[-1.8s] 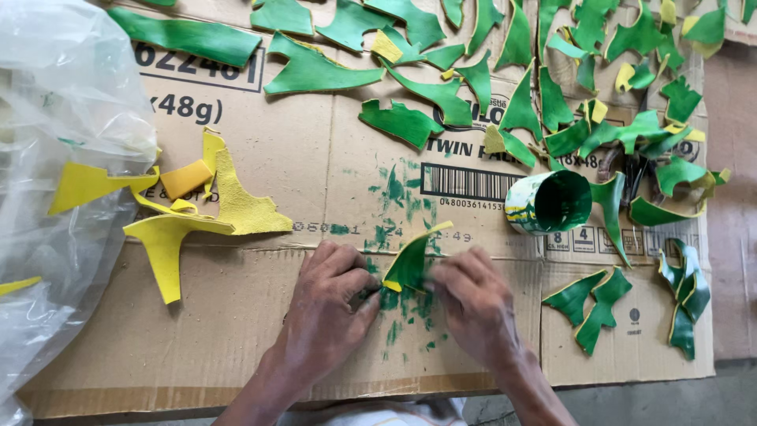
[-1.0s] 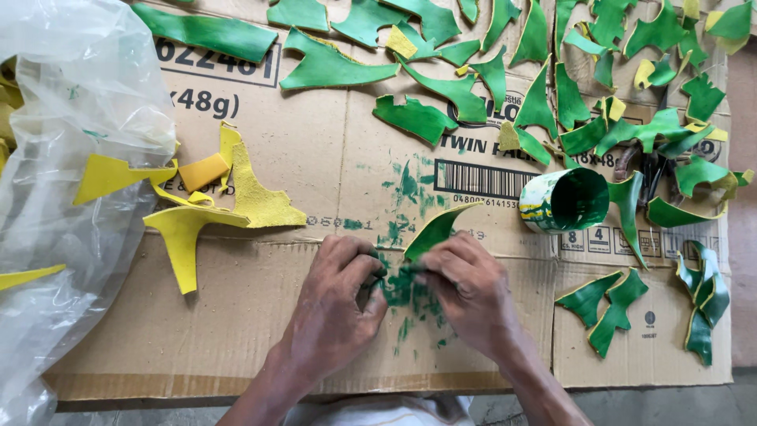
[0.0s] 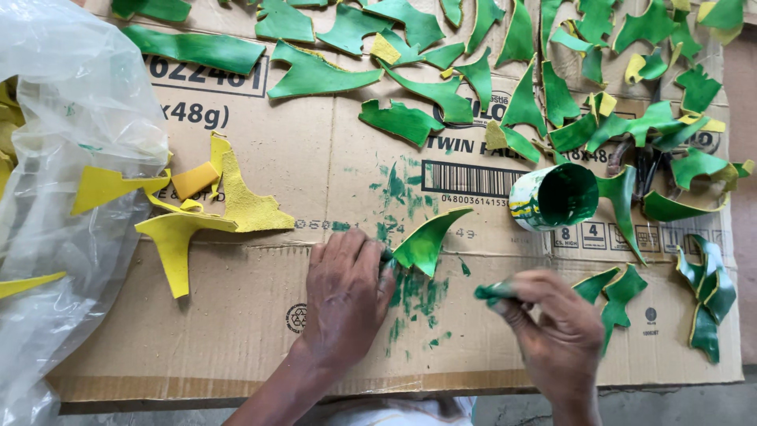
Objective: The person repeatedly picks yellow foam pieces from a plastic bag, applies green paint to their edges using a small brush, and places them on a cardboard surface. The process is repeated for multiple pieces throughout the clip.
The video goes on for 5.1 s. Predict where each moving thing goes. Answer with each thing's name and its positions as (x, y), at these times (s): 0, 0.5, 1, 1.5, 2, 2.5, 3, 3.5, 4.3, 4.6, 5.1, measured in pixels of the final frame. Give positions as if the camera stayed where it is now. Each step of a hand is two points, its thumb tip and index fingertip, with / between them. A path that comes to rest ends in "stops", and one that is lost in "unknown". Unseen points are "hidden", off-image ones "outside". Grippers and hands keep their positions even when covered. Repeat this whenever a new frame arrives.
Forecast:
green-painted triangular foam piece: (425, 244) (411, 266) (414, 269) (416, 266) (413, 271) (414, 266) (414, 264) (407, 260) (415, 226) (411, 202) (320, 78)
small green paint-soaked sponge dauber: (491, 292) (403, 284) (437, 218) (401, 289) (428, 235) (413, 275) (405, 284) (420, 237) (489, 206) (485, 212) (466, 209)
left hand: (390, 275)/(381, 260) (379, 304)/(365, 281) (376, 308)/(363, 285) (377, 309)/(366, 285) (377, 308)/(365, 285) (377, 306)/(365, 282) (376, 305)/(366, 280) (375, 304)/(362, 279) (400, 254)/(400, 170) (403, 221)/(412, 132) (314, 100)/outside
right hand: (489, 303)/(494, 289) (412, 295)/(413, 281) (441, 218)/(447, 212) (402, 299)/(407, 284) (428, 242)/(434, 236) (425, 284)/(424, 271) (408, 295)/(411, 280) (419, 244)/(422, 236) (488, 214)/(503, 206) (484, 220)/(501, 210) (466, 218)/(481, 208)

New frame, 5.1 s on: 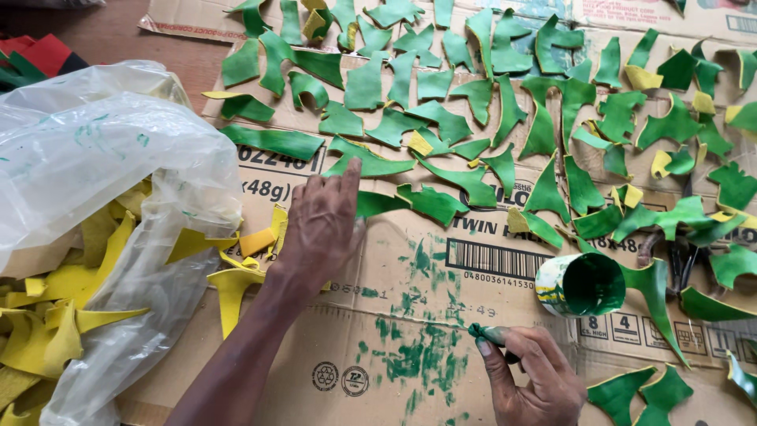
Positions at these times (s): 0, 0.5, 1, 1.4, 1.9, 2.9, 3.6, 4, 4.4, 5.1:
forked foam piece with U-shaped notch: (240, 282) (217, 280) (291, 311) (425, 324) (423, 304) (429, 305) (416, 318) (407, 332) stops
small green paint-soaked sponge dauber: (483, 333) (459, 337) (434, 341) (533, 352) (516, 346) (441, 281) (438, 286) (442, 291) stops
left hand: (360, 224)/(352, 158) (307, 225)/(313, 188) (307, 279)/(313, 259) (413, 318)/(419, 293) (444, 382)/(447, 325) (439, 384)/(431, 323) (417, 403)/(400, 336) outside/(406, 409) (395, 418)/(402, 365) outside/(454, 411)
right hand: (484, 342)/(497, 335) (459, 344)/(471, 336) (431, 347)/(444, 339) (531, 355)/(551, 352) (515, 350)/(531, 345) (447, 290)/(448, 276) (441, 293)/(442, 279) (445, 298)/(448, 282) stops

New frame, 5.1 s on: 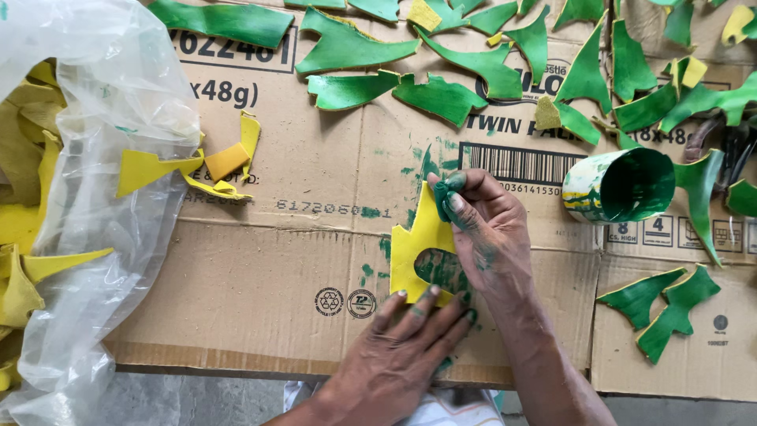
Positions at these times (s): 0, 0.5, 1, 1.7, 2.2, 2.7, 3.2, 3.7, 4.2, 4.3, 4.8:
forked foam piece with U-shaped notch: (415, 244) (421, 235) (433, 217) (433, 223) (433, 219) (436, 202) (438, 206) (431, 218) (435, 219) (434, 217) (452, 206)
small green paint-soaked sponge dauber: (448, 196) (468, 196) (476, 281) (509, 279) (484, 174) (470, 154) (470, 156) (475, 158) (478, 159) (480, 156) (657, 183)
left hand: (430, 363)/(464, 319) (408, 312)/(396, 252) (417, 246)/(418, 208) (402, 318)/(420, 286) (417, 311)/(421, 257) (424, 274)/(464, 234) (425, 284)/(470, 241) (416, 303)/(422, 260) (427, 350)/(446, 327) (436, 359)/(448, 336) (420, 272)/(447, 212)
right hand: (453, 205)/(454, 185) (475, 203)/(477, 183) (487, 289)/(480, 268) (519, 286)/(512, 266) (493, 174)/(490, 164) (484, 157)/(478, 148) (483, 157)/(479, 147) (483, 157)/(480, 149) (488, 160)/(485, 151) (488, 158)/(486, 148) (654, 197)/(687, 171)

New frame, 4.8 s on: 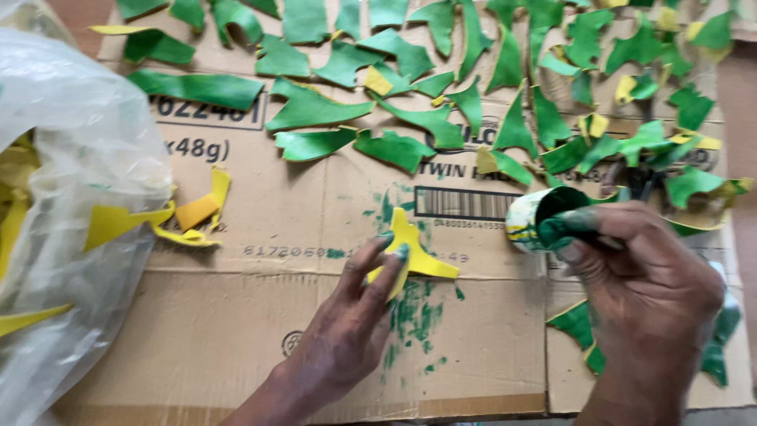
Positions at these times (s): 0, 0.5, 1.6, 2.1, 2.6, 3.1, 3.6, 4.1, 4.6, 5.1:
forked foam piece with U-shaped notch: (406, 253) (386, 246) (394, 251) (401, 255) (401, 255) (390, 262) (395, 266) (385, 274) (394, 266) (403, 260)
small green paint-soaked sponge dauber: (561, 227) (538, 212) (557, 208) (558, 210) (485, 244) (401, 231) (406, 223) (380, 264) (396, 270) (427, 277)
left hand: (382, 316)/(402, 259) (370, 305)/(390, 276) (370, 330)/(376, 295) (371, 317)/(394, 272) (379, 331)/(392, 284) (377, 342)/(387, 299) (377, 347)/(390, 313) (379, 351)/(389, 318) (378, 351)/(390, 315) (378, 321)/(386, 299)
right hand: (560, 238)/(579, 217) (545, 212)/(540, 207) (571, 209)/(567, 200) (565, 217)/(567, 203) (490, 253)/(486, 242) (406, 232)/(408, 220) (409, 237)/(411, 225) (383, 272)/(379, 261) (405, 273)/(400, 261) (433, 278)/(427, 267)

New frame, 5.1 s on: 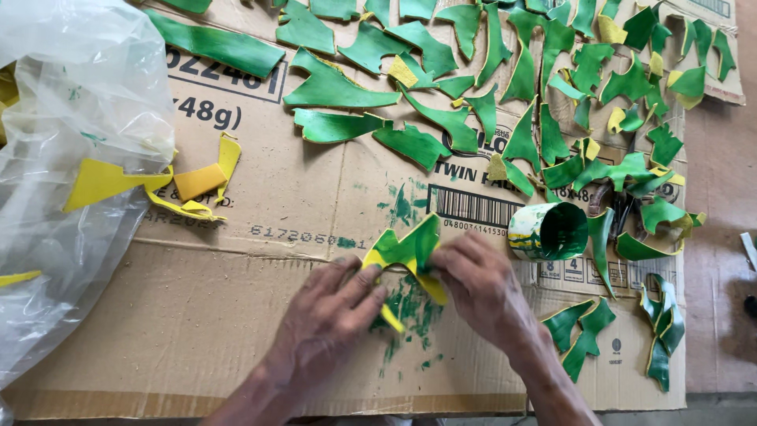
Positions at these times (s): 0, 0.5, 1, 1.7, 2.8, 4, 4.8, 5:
small green paint-soaked sponge dauber: (431, 266) (419, 288) (424, 295) (446, 335) (416, 257) (388, 259) (370, 293) (372, 297)
left hand: (374, 307)/(384, 286) (359, 301)/(381, 272) (355, 301)/(378, 269) (354, 300)/(377, 269) (353, 305)/(377, 269) (377, 339)/(383, 290) (351, 322)/(340, 285) (349, 323)/(342, 290)
right hand: (435, 268)/(432, 257) (433, 284)/(425, 270) (434, 303)/(429, 289) (458, 338)/(456, 323) (424, 264)/(428, 254) (392, 262)/(394, 250) (378, 291)/(374, 275) (379, 295)/(374, 279)

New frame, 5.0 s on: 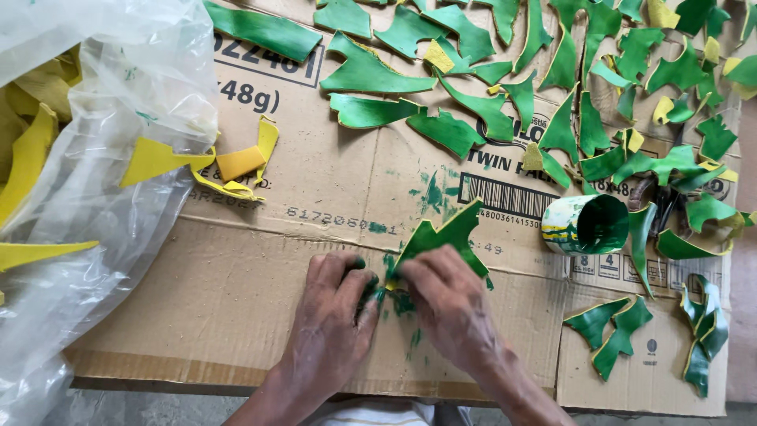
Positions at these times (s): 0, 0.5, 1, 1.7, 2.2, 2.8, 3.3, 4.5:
small green paint-soaked sponge dauber: (399, 282) (397, 293) (439, 287) (409, 263) (408, 260) (460, 288) (430, 250) (412, 257)
left hand: (374, 306)/(370, 274) (370, 301)/(374, 273) (387, 299)/(382, 264) (376, 284)/(383, 263) (375, 284)/(380, 263) (380, 290)/(383, 271) (386, 300)/(381, 283) (387, 300)/(381, 280)
right hand: (405, 280)/(402, 265) (416, 292)/(406, 276) (445, 294)/(443, 280) (420, 264)/(417, 253) (420, 268)/(418, 259) (468, 301)/(473, 288) (428, 266)/(426, 256) (415, 263)/(419, 250)

